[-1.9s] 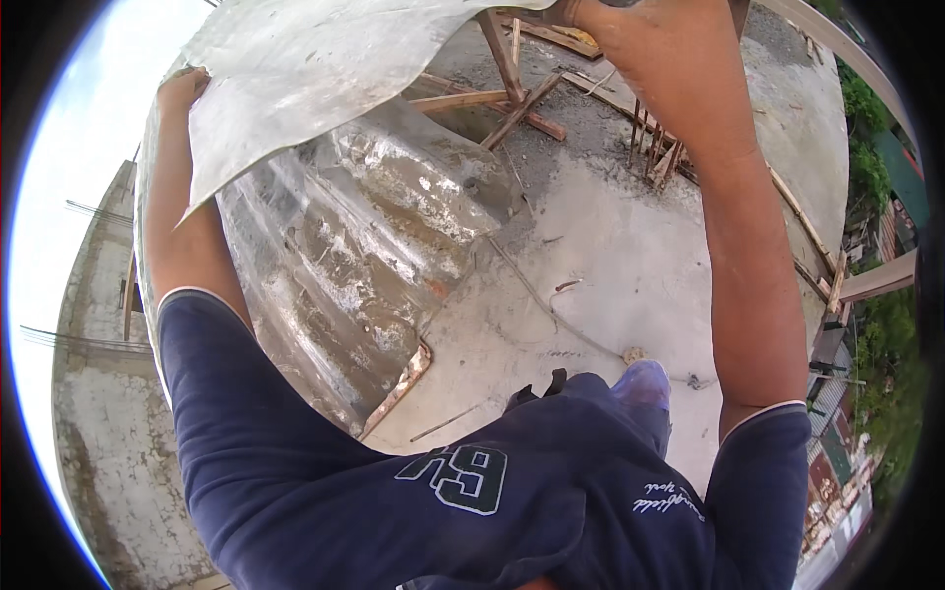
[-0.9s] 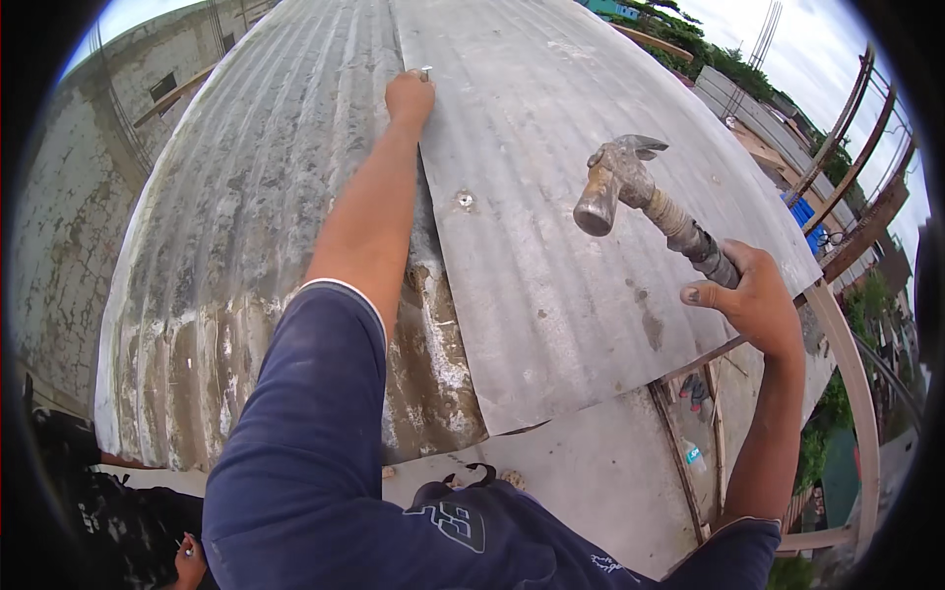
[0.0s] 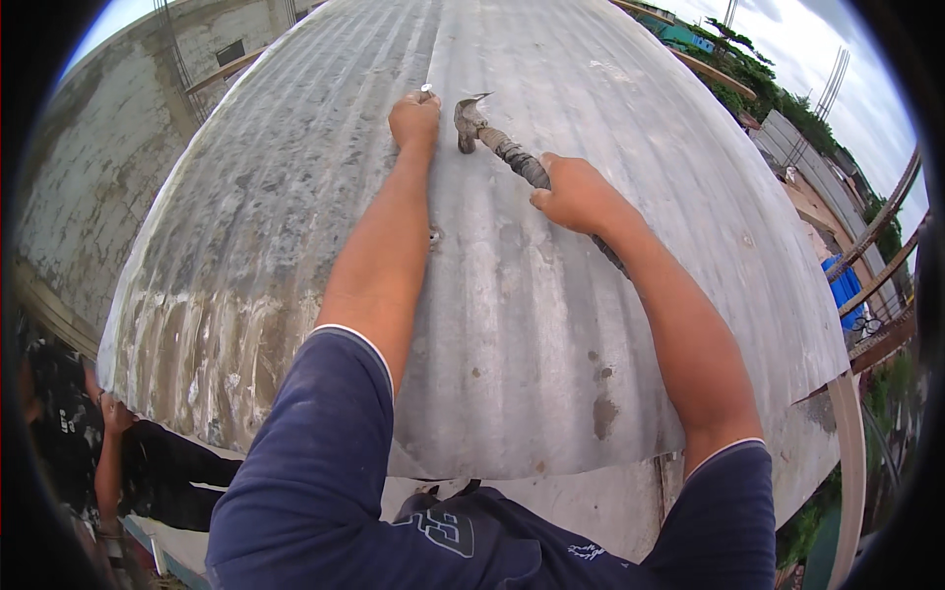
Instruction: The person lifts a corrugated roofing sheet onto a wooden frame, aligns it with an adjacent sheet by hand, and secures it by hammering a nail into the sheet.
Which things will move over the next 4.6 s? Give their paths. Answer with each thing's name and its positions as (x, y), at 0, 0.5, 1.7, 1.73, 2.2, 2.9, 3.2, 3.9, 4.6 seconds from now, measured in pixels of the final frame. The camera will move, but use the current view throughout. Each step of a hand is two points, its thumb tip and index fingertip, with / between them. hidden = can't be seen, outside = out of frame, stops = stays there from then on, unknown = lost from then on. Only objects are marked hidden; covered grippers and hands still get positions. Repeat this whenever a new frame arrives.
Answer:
claw hammer with wrapped handle: (523, 162) (515, 90) (485, 82) (485, 85) (489, 70) (506, 85) (493, 106) (509, 43) (488, 108)
wide-headed roofing nail: (427, 91) (435, 89) (437, 89) (439, 89) (443, 93) (441, 93) (437, 97) (438, 91) (445, 100)
right hand: (541, 194)/(550, 178) (518, 108)/(520, 70) (497, 103)/(494, 64) (498, 106)/(495, 69) (499, 93)/(501, 53) (510, 104)/(513, 71) (495, 122)/(496, 86) (501, 54)/(505, 9) (497, 117)/(496, 81)

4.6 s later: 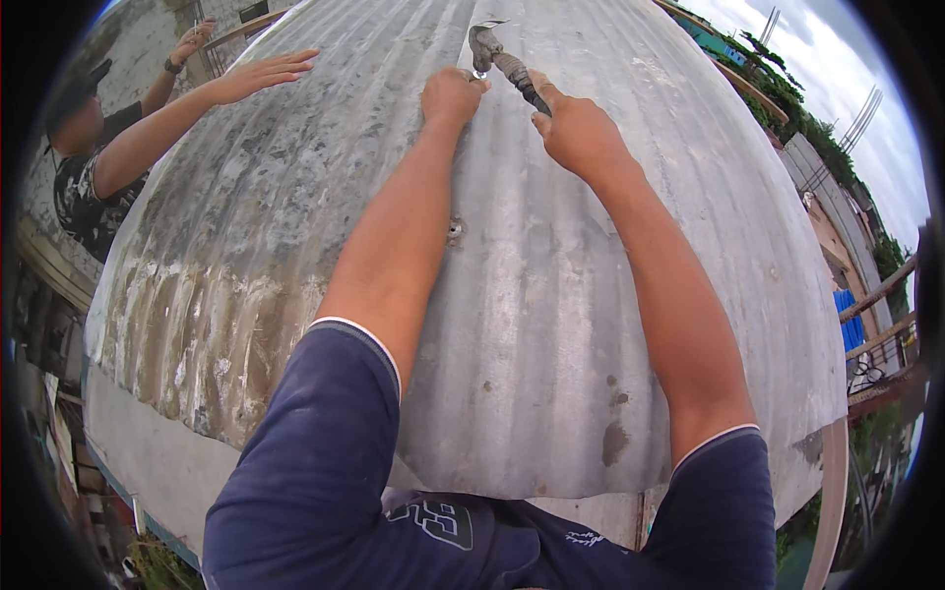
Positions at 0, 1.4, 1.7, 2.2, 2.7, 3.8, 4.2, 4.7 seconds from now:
claw hammer with wrapped handle: (530, 91) (632, 19) (597, 57) (586, 53) (571, 75) (551, 63) (540, 114) (521, 128)
wide-headed roofing nail: (480, 77) (440, 98) stops
left hand: (488, 82)/(471, 79) (476, 131)/(458, 128) (459, 139)/(448, 139) (462, 134)/(453, 133) (461, 133)/(456, 132) (450, 142)/(449, 141) (455, 143)/(453, 144) (458, 140)/(455, 140)
right hand: (539, 103)/(541, 63) outside (581, 44)/(599, 20) (578, 55)/(595, 25) (563, 81)/(582, 55) (535, 74)/(556, 54) (532, 123)/(548, 98) (517, 139)/(534, 110)

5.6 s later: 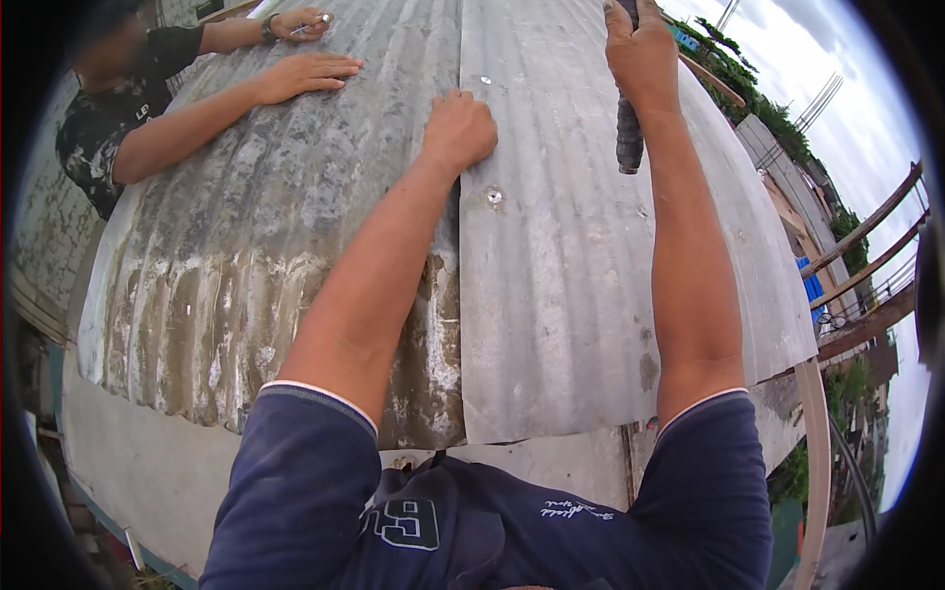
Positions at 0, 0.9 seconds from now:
claw hammer with wrapped handle: (631, 44) (844, 368)
left hand: (482, 118)/(472, 117) (541, 94)/(511, 72)
right hand: (607, 3)/outside (849, 343)/(855, 338)

